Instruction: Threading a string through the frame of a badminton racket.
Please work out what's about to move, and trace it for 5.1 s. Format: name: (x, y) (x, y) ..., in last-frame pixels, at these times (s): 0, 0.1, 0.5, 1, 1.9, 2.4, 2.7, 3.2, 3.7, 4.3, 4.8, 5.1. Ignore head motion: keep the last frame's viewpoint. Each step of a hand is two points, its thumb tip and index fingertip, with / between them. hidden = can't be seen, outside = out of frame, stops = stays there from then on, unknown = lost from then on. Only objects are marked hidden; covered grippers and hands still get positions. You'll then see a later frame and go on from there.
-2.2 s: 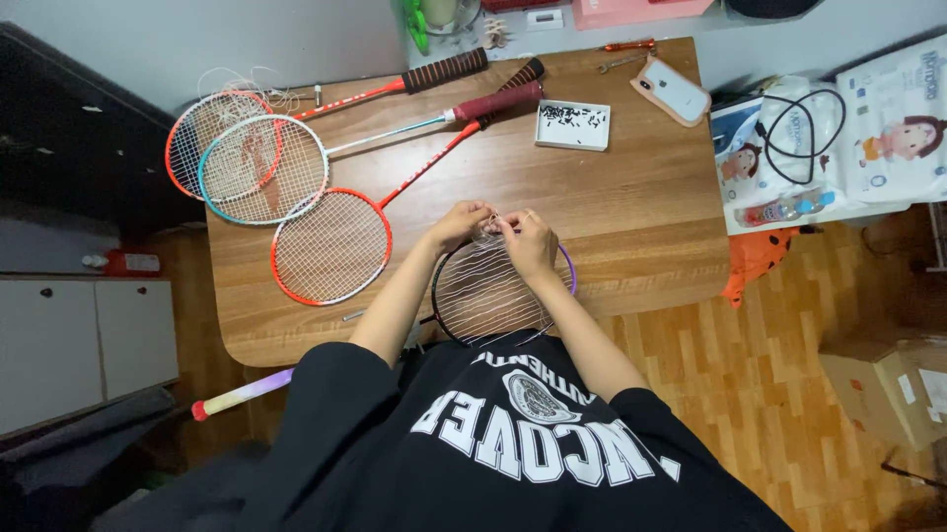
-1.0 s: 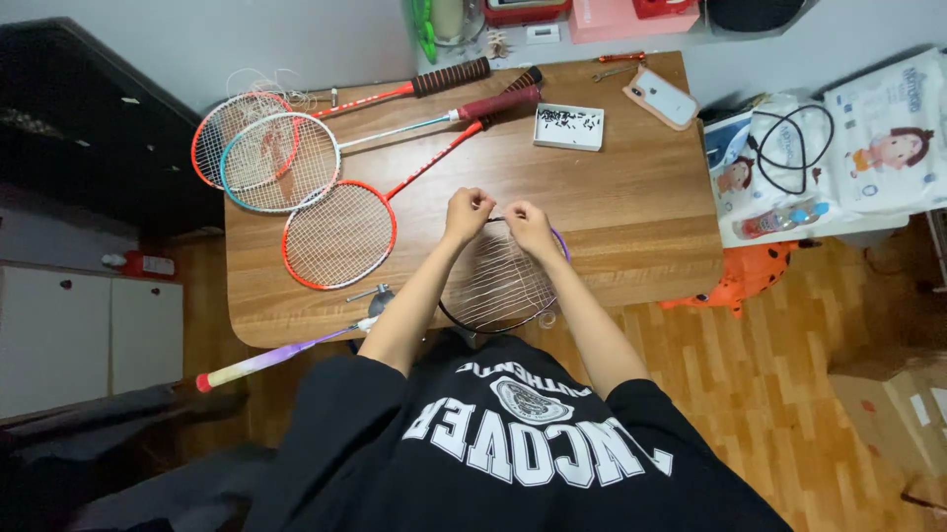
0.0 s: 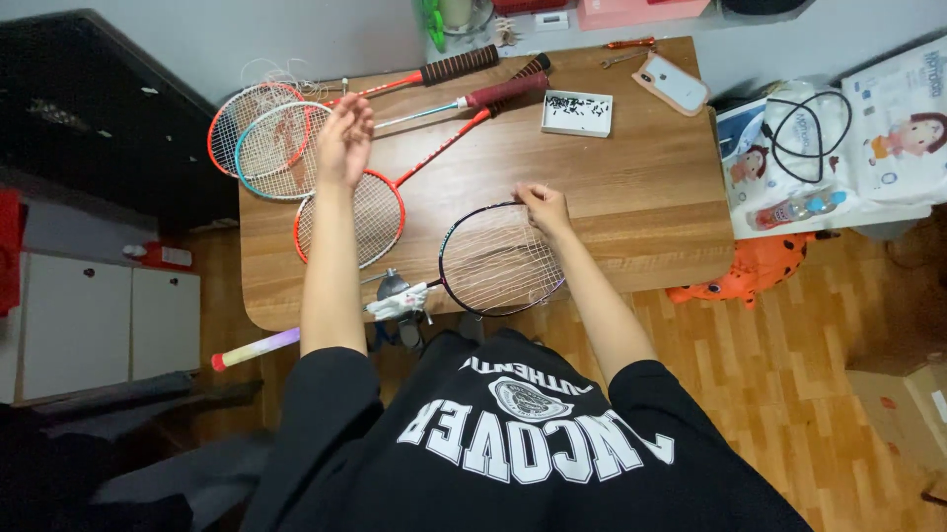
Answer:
thin white racket string: (496, 197) (501, 197) (545, 284) (543, 319) (564, 307) (552, 300) (548, 296) (530, 236) (531, 242) (526, 237) stops
left hand: (350, 110)/(354, 93) (362, 114)/(369, 103) (533, 301)/(527, 316) (540, 303)/(532, 312) (566, 336)/(567, 335) (527, 184)/(521, 188) (531, 196)/(521, 170) (500, 140)/(501, 145) (499, 164)/(504, 152) (509, 191)/(508, 191) (507, 199)/(495, 196) (505, 197)/(496, 193)
right hand: (519, 188)/(514, 188) (514, 187)/(515, 187) (567, 240)/(573, 239) (547, 346)/(542, 352) (560, 291)/(557, 296) (558, 293)/(556, 298) (555, 294)/(553, 300) (551, 292)/(550, 299) stops

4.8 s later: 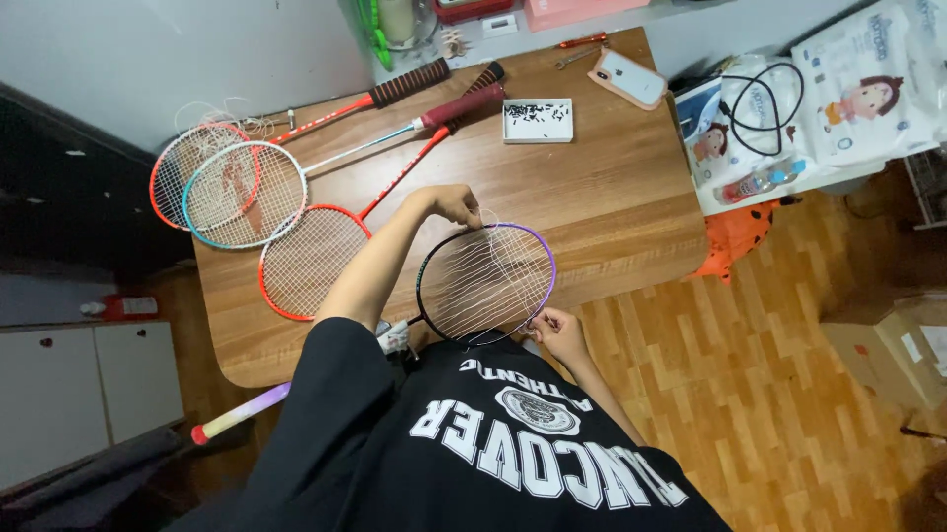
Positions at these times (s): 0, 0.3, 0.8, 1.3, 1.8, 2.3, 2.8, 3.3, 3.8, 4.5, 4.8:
thin white racket string: (503, 263) (501, 262) (504, 259) (481, 209) (475, 210) (481, 215) (483, 216) (491, 213) (493, 207) (502, 196) (504, 197)
left hand: (482, 228)/(469, 226) (479, 227)/(469, 223) (479, 214)/(477, 213) (473, 205)/(478, 200) (477, 209)/(473, 195) (473, 226)/(476, 214) (475, 222)/(471, 210) (489, 218)/(484, 208) (445, 208)/(445, 201) (438, 191)/(437, 188) (434, 189)/(431, 189)
right hand: (533, 320)/(531, 327) (533, 320)/(531, 329) (535, 321)/(534, 326) (509, 207)/(503, 189) (484, 214)/(484, 207) (488, 213)/(487, 207) (486, 212)/(487, 206) (492, 207)/(491, 207) (530, 195)/(530, 201) (578, 199)/(580, 206) (576, 201)/(581, 208)

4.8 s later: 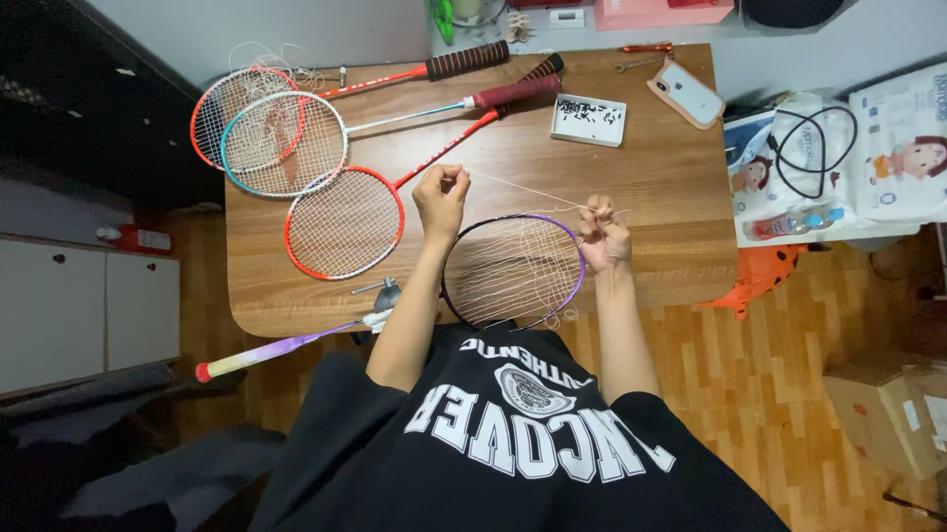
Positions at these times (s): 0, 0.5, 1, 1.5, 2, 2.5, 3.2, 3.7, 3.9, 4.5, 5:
thin white racket string: (533, 191) (499, 188) (496, 197) (505, 187) (577, 252) (555, 315) (576, 349) (589, 346) (590, 345) (593, 342) (587, 338)
left hand: (464, 172)/(462, 172) (494, 181)/(491, 179) (484, 181)/(489, 192) (480, 159)/(484, 168) (483, 170)/(477, 150) (524, 322)/(520, 342) (581, 424)/(585, 424) (582, 338)/(573, 315) (587, 323)/(601, 326) (580, 386)/(579, 385) (584, 320)/(590, 321)
right hand: (603, 206)/(607, 214) (493, 201)/(499, 186) (498, 203)/(496, 206) (513, 211)/(515, 211) (600, 214)/(614, 192) (555, 321)/(548, 321) (578, 331)/(565, 335) (593, 375)/(593, 370) (598, 426)/(596, 418) (602, 341)/(596, 337) (586, 347)/(587, 354)

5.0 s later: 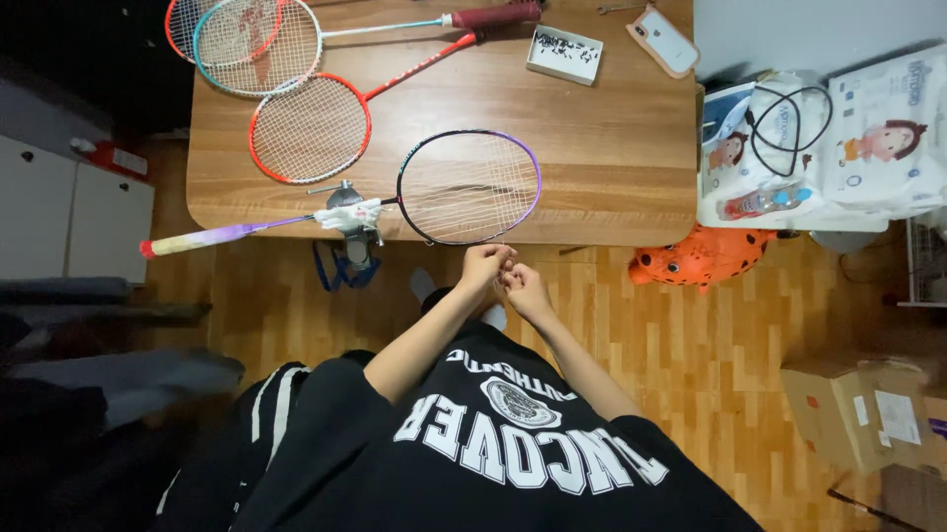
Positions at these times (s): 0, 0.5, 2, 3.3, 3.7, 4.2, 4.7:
thin white racket string: (506, 267) (506, 269) (502, 284) (478, 250) stops
left hand: (506, 250)/(513, 251) (505, 244)/(512, 248) (499, 304)/(501, 299) (472, 226)/(479, 218) stops
right hand: (504, 277)/(503, 283) (509, 275)/(510, 281) (528, 297)/(536, 270) (487, 226)/(489, 226) stops

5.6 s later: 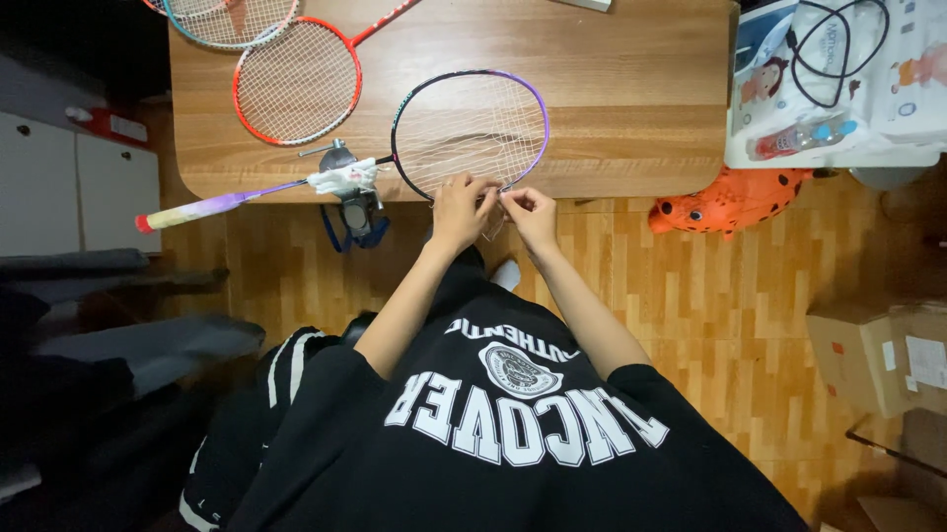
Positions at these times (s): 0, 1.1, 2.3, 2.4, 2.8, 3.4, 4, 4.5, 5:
thin white racket string: (494, 219) (479, 141) (467, 97) (466, 96) (463, 96) (474, 89) (457, 61) (465, 91) (496, 142)
left hand: (493, 192)/(497, 188) (475, 140)/(470, 140) (444, 89)/(464, 85) (443, 88)/(465, 84) (442, 87)/(463, 83) (472, 82)/(471, 87) (448, 41)/(458, 58) (461, 92)/(469, 95) (488, 65)/(487, 71)
right hand: (502, 196)/(504, 196) (481, 153)/(486, 150) (466, 93)/(470, 105) (464, 94)/(468, 105) (463, 94)/(464, 105) (467, 87)/(471, 96) (455, 69)/(451, 83) (462, 93)/(457, 121) (517, 138)/(528, 111)

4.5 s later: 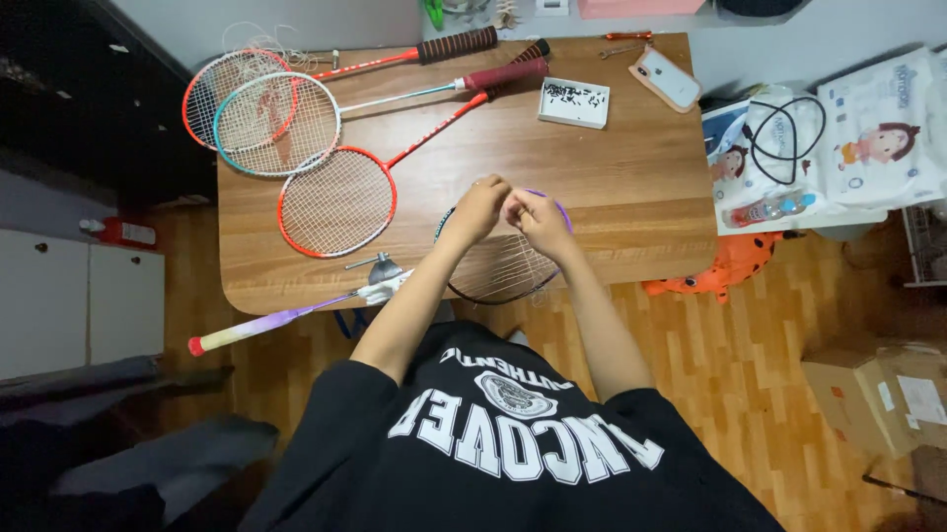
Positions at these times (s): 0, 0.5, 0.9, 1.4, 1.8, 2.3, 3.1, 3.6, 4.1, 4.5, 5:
thin white racket string: (507, 198) (525, 232) (518, 225) (506, 210) (514, 227) (522, 246) (524, 274) (518, 258) (524, 274) (534, 283) (533, 282)
left hand: (500, 197)/(506, 199) (506, 169)/(505, 173) (495, 166)/(499, 173) (493, 171)/(498, 174) (500, 160)/(506, 170) (502, 171)/(509, 177) (445, 115)/(458, 117) (461, 139)/(476, 136) (487, 157)/(496, 162) (473, 139)/(485, 133) (446, 84)/(459, 89)
right hand: (510, 202)/(507, 224) (553, 230)/(559, 207) (538, 212)/(531, 202) (525, 196)/(516, 189) (525, 262)/(547, 238) (537, 313)/(535, 312) (581, 359)/(583, 360) (525, 294)/(543, 291) (547, 337)/(551, 336) (578, 342)/(578, 325) (641, 396)/(631, 406)

